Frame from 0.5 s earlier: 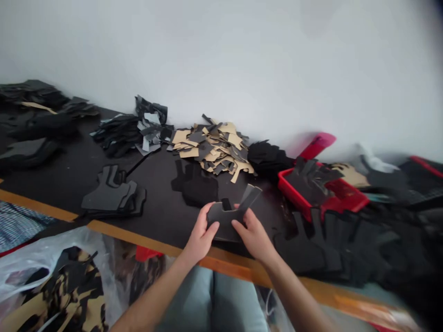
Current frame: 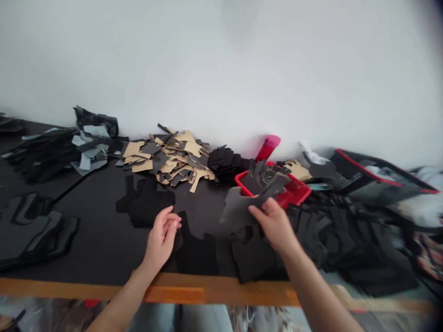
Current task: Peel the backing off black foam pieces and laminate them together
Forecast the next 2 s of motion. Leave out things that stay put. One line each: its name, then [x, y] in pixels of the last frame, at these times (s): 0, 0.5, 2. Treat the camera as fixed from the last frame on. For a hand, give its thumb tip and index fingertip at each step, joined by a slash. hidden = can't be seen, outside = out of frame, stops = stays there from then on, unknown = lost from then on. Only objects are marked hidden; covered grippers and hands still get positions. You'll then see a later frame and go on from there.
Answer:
dark gray notched foam piece: [242, 208] hidden [210, 192]
left hand: [176, 223]/[173, 209] [174, 226]/[176, 218] [176, 228]/[181, 222]

